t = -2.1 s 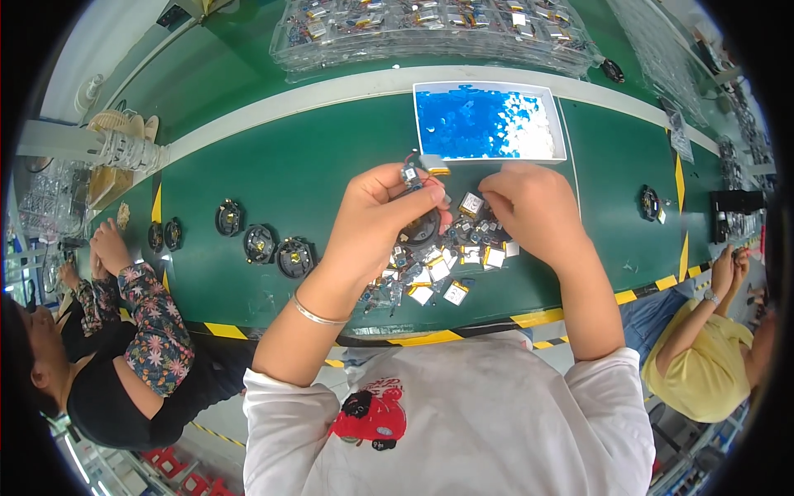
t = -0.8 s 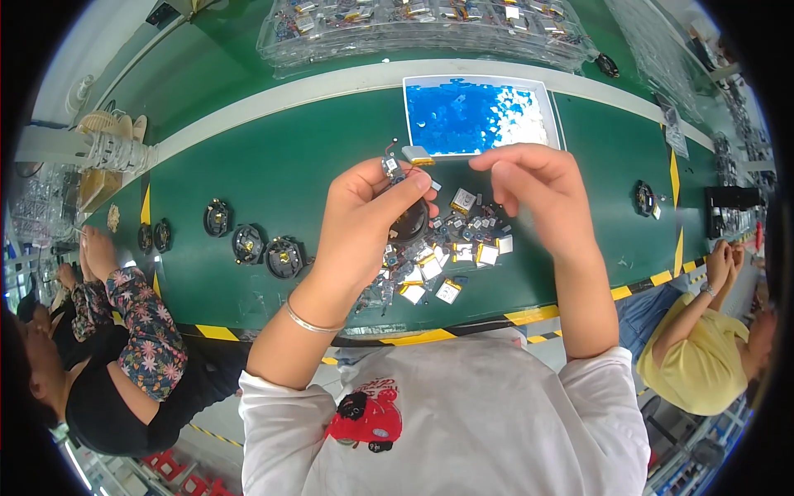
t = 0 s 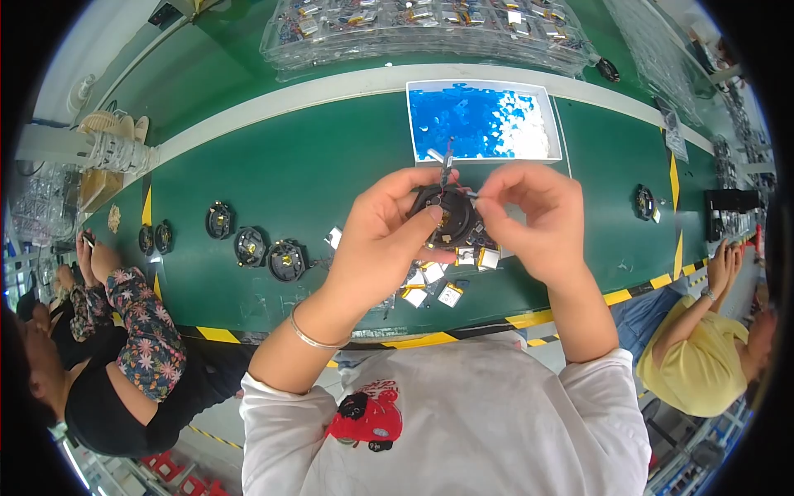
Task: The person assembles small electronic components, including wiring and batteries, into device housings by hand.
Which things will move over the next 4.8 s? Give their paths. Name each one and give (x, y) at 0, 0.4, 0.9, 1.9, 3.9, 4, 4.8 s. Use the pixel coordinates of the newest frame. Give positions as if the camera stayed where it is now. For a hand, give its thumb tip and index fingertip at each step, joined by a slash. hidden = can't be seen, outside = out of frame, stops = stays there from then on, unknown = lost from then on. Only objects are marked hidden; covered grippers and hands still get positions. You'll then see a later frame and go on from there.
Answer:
black watch housing with wired board and battery: (443, 215) (443, 213) (430, 218) (440, 240) (640, 189) stops
left hand: (440, 210)/(450, 173) (441, 213)/(453, 177) (437, 205)/(446, 192) (401, 210)/(401, 200) (445, 210)/(445, 199) (449, 211)/(451, 202) (436, 219)/(445, 218)
right hand: (481, 208)/(486, 196) (471, 207)/(473, 202) (463, 222)/(482, 196) (456, 205)/(470, 203) (458, 187)/(452, 187) (455, 190)/(449, 189) (463, 202)/(461, 190)

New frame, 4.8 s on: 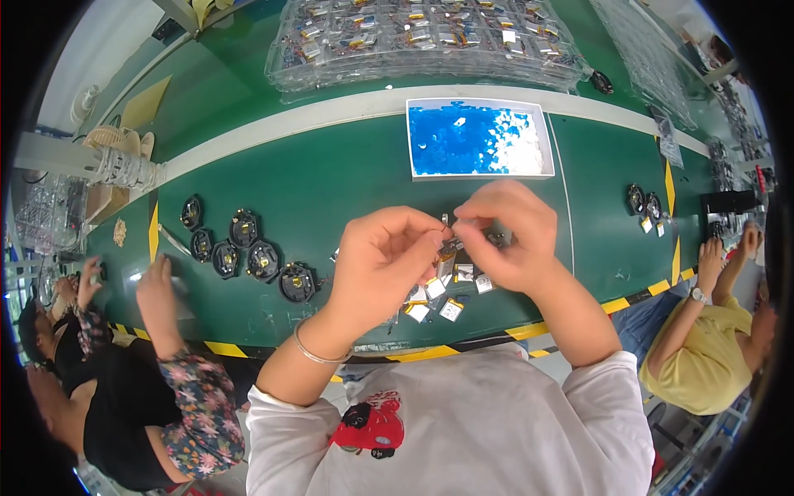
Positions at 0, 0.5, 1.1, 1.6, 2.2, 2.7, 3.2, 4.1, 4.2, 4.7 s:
round black watch housing: (296, 283) (296, 283) (296, 283) (296, 283) (439, 207) (441, 215) (419, 214) (443, 249) (452, 262) (434, 245)
circuit board with wired battery: (449, 238) (441, 243) (409, 244) (461, 221) (495, 232) (487, 232) (471, 225) (487, 225) (481, 223) (446, 204)
left hand: (436, 239)/(445, 238) (444, 244)/(449, 241) (436, 212)/(449, 196) (287, 293)/(281, 260) (445, 204)/(449, 184) (443, 217)/(451, 191) (435, 205)/(438, 195) (454, 229)/(453, 228) (465, 245)/(464, 244) (449, 218)/(455, 212)
right hand: (461, 223)/(459, 212) (461, 234)/(460, 227) (501, 185)/(496, 167) (482, 206)/(478, 191) (486, 219)/(486, 207) (472, 225)/(474, 214) (460, 221)/(462, 211) (492, 201)/(490, 191) (490, 209)/(487, 198) (476, 229)/(473, 223)

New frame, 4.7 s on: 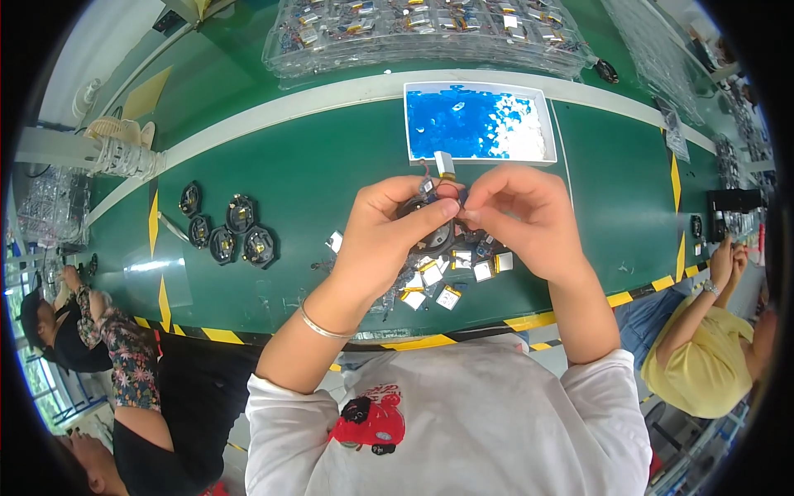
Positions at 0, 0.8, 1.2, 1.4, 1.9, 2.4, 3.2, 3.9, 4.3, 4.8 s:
round black watch housing: (428, 227) (415, 228) (421, 229) (431, 230) (441, 213) (438, 213) (597, 215) (656, 218) stops
circuit board with wired battery: (435, 179) (409, 175) (414, 175) (427, 173) (464, 174) (455, 176) (619, 216) (670, 217) stops
circuit board with wired battery: hidden hidden hidden hidden hidden hidden hidden (469, 205) (443, 221) (461, 210)
left hand: (446, 201)/(452, 194) (433, 194)/(431, 194) (439, 192)/(440, 195) (441, 200)/(450, 190) (444, 210)/(458, 178) (441, 207)/(450, 176) (468, 239)/(488, 225) (458, 209)/(464, 204) (427, 208)/(445, 203) (447, 213)/(458, 207)
right hand: (474, 212)/(470, 206) (515, 194)/(504, 184) (469, 210)/(466, 196) (472, 206)/(471, 195) (469, 208)/(474, 196) (466, 203)/(459, 197) (628, 208)/(627, 204) (465, 229)/(460, 203) (466, 211)/(454, 194) (465, 196)/(460, 191)

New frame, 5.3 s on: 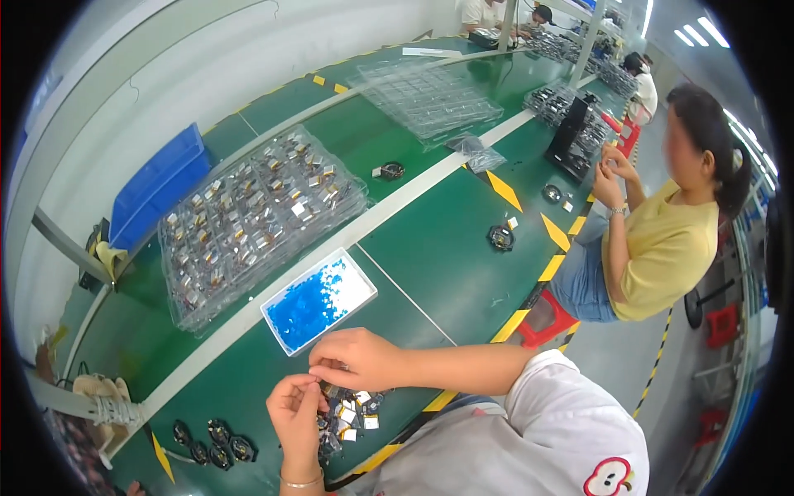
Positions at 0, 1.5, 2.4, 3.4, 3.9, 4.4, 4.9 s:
round black watch housing: (242, 448) (240, 445) (277, 413) (318, 376) stops
circuit board with wired battery: (326, 387) (334, 362) (347, 363) (344, 370) (346, 365) (346, 369) (348, 362)
left hand: (313, 382)/(316, 381) (252, 450)/(232, 449) (283, 410)/(277, 406) (320, 376)/(316, 356) stops
right hand: (318, 372)/(323, 366) (351, 358)/(338, 353) (345, 368)/(340, 363) (334, 364)/(328, 363) (335, 362)/(330, 359) (337, 367)/(331, 363) (338, 368)/(334, 360)

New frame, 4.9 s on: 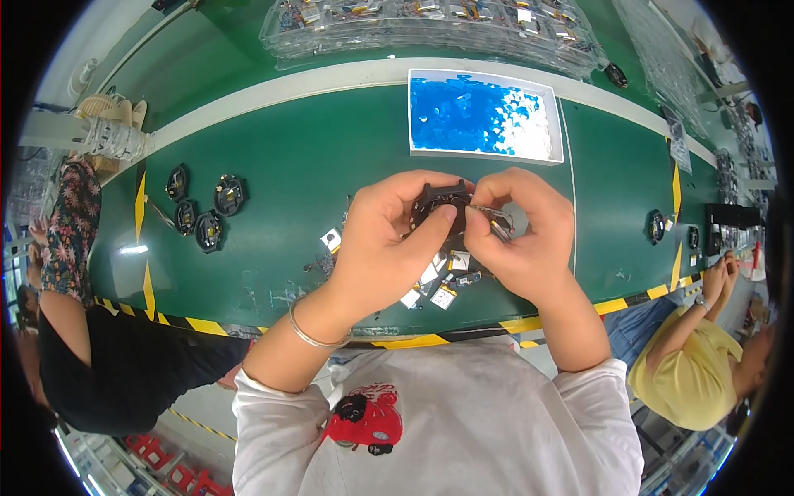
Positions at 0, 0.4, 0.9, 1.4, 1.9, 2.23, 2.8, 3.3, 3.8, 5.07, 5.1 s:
round black watch housing: (440, 211) (430, 202) (430, 211) (439, 213) (422, 218) (432, 224) (417, 225) (423, 226) (422, 225) (439, 222) (444, 224)
circuit board with wired battery: (495, 219) (492, 199) (483, 187) (490, 211) (464, 198) (429, 170) (422, 167) (429, 170) (423, 168) (472, 192) (475, 198)
left hand: (453, 210)/(463, 187) (444, 193)/(454, 187) (437, 199)/(451, 193) (436, 201)/(459, 188) (456, 214)/(454, 208) (450, 190)/(453, 178) (439, 193)/(443, 186) (445, 196)/(449, 189) (435, 187)/(442, 184) (459, 213)/(467, 203) (464, 219)/(471, 207)
right hand: (473, 216)/(481, 203) (468, 207)/(474, 192) (500, 189)/(480, 181) (513, 216)/(487, 193) (489, 196)/(473, 182) (475, 209)/(474, 200) (481, 205)/(480, 191) (484, 187)/(483, 181) (466, 206)/(465, 194) (490, 196)/(484, 178) (490, 201)/(485, 182)

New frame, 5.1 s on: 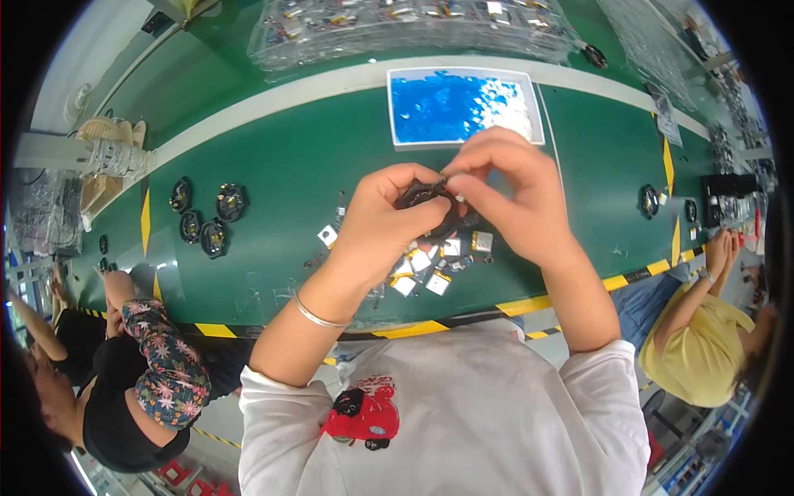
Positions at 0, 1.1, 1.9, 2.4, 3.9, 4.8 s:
round black watch housing: (427, 211) (632, 196) stops
round black watch housing: (213, 238) (213, 238) (213, 238) (213, 238) (213, 238) (419, 171)
circuit board with wired battery: (452, 182) (648, 203) stops
circuit board with wired battery: hidden (461, 259) (446, 212) (450, 200) (438, 202) (503, 188)
left hand: (447, 205)/(453, 193) (446, 254)/(456, 240) (438, 216)/(449, 201) (429, 208)/(435, 194) (420, 227)/(421, 197) (420, 166)/(424, 143)
right hand: (469, 185)/(461, 167) (479, 270)/(470, 244) (451, 186)/(444, 168) (459, 185)/(455, 173) (463, 198)/(453, 182) (470, 188)/(475, 175)

